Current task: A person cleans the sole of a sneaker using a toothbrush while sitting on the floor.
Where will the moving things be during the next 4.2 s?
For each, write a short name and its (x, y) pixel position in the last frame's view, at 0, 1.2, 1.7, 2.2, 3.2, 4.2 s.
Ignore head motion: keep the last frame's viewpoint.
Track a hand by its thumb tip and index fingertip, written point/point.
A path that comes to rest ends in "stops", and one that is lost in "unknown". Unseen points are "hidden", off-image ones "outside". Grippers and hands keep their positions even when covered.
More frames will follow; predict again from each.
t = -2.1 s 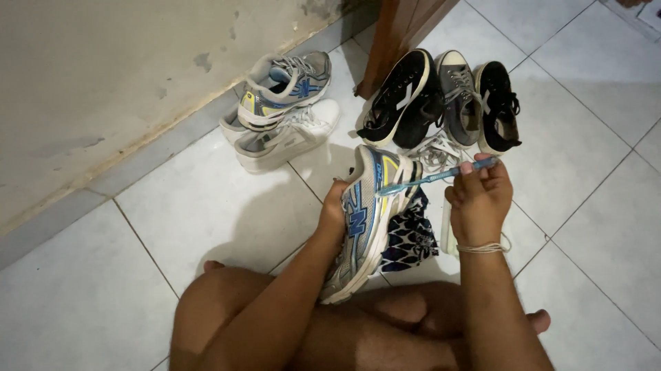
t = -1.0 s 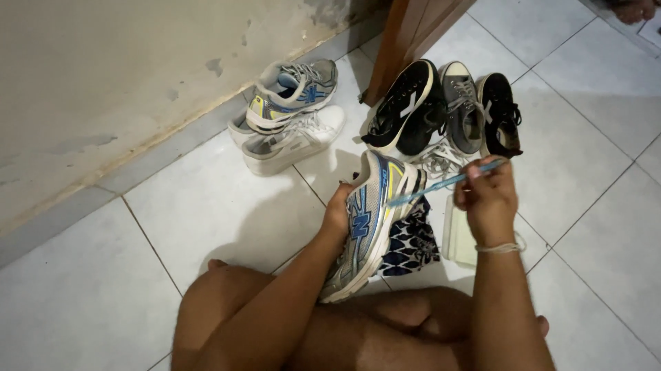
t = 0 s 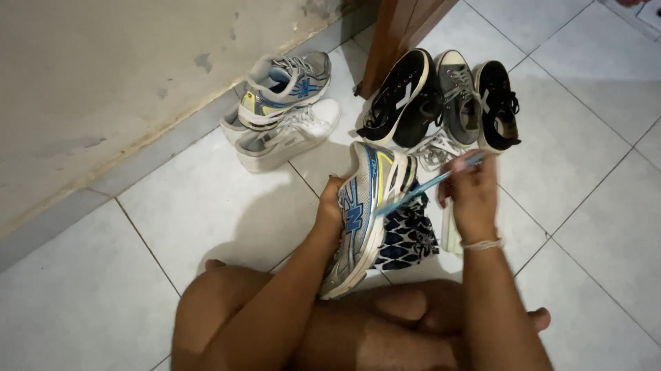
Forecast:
blue toothbrush: (430, 184) (425, 190) (420, 190) (435, 180) (403, 197) (435, 171)
right hand: (459, 161)/(466, 158) (451, 167)/(460, 165) (451, 165)/(458, 162) (460, 159)/(467, 155) (433, 165)/(437, 163) (464, 156)/(469, 157)

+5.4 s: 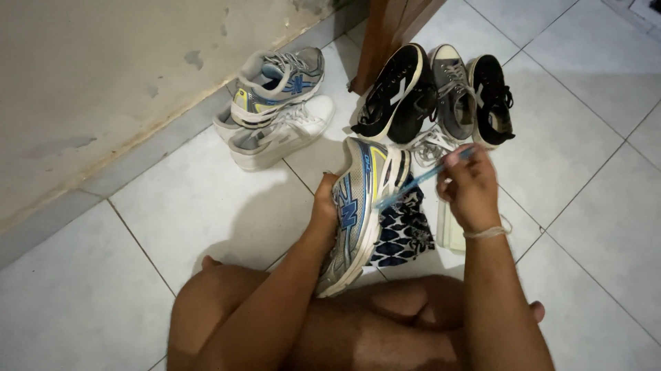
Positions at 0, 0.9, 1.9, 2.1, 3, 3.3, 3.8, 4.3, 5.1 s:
blue toothbrush: (424, 178) (415, 190) (424, 181) (422, 182) (415, 186) (427, 182) (448, 169) (441, 176) (427, 172)
left hand: (337, 172)/(340, 188) (340, 175)/(343, 188) (342, 173)/(344, 189) (341, 171)/(340, 188) (341, 174)/(342, 189) (341, 176)/(341, 190) (340, 171)/(339, 186) (340, 174)/(337, 191) (348, 186)/(359, 193)
right hand: (453, 155)/(457, 154) (445, 163)/(451, 161) (452, 156)/(457, 160) (451, 159)/(455, 157) (447, 161)/(451, 158) (456, 160)/(462, 159) (473, 154)/(478, 153) (465, 160)/(470, 160) (448, 158)/(455, 160)

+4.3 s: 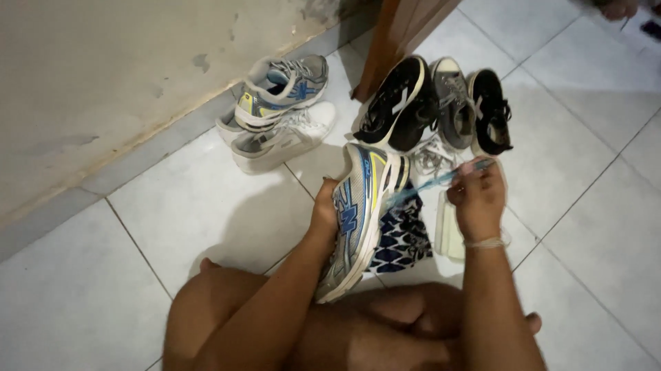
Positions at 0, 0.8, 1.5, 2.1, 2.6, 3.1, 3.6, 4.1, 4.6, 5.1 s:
blue toothbrush: (438, 181) (424, 178) (402, 196) (398, 206) (410, 202) (415, 186) (399, 199) (409, 204) (410, 192) (419, 175)
left hand: (338, 179)/(335, 196) (346, 191)/(357, 198) (355, 184)/(358, 197) (357, 182)/(358, 193) (353, 181)/(352, 192) (351, 181)/(352, 193) (344, 182)/(351, 194) (342, 179)/(350, 192) (340, 182)/(356, 195) (349, 189)/(355, 198)
right hand: (462, 166)/(467, 166) (445, 163)/(452, 166) (440, 173)/(445, 167) (424, 185)/(432, 182) (441, 178)/(449, 172) (437, 170)/(444, 165) (423, 179)/(429, 178) (436, 178)/(441, 175) (434, 166)/(438, 166) (446, 160)/(448, 163)

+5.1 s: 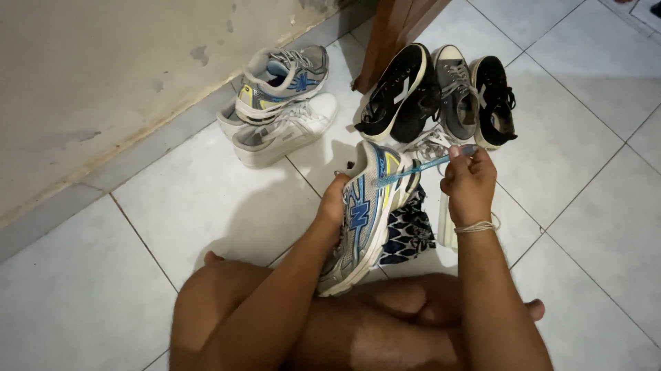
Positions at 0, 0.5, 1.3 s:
blue toothbrush: (423, 167) (414, 182) (429, 160)
right hand: (451, 151)/(453, 154) (443, 162)/(446, 163) (458, 147)/(458, 150)

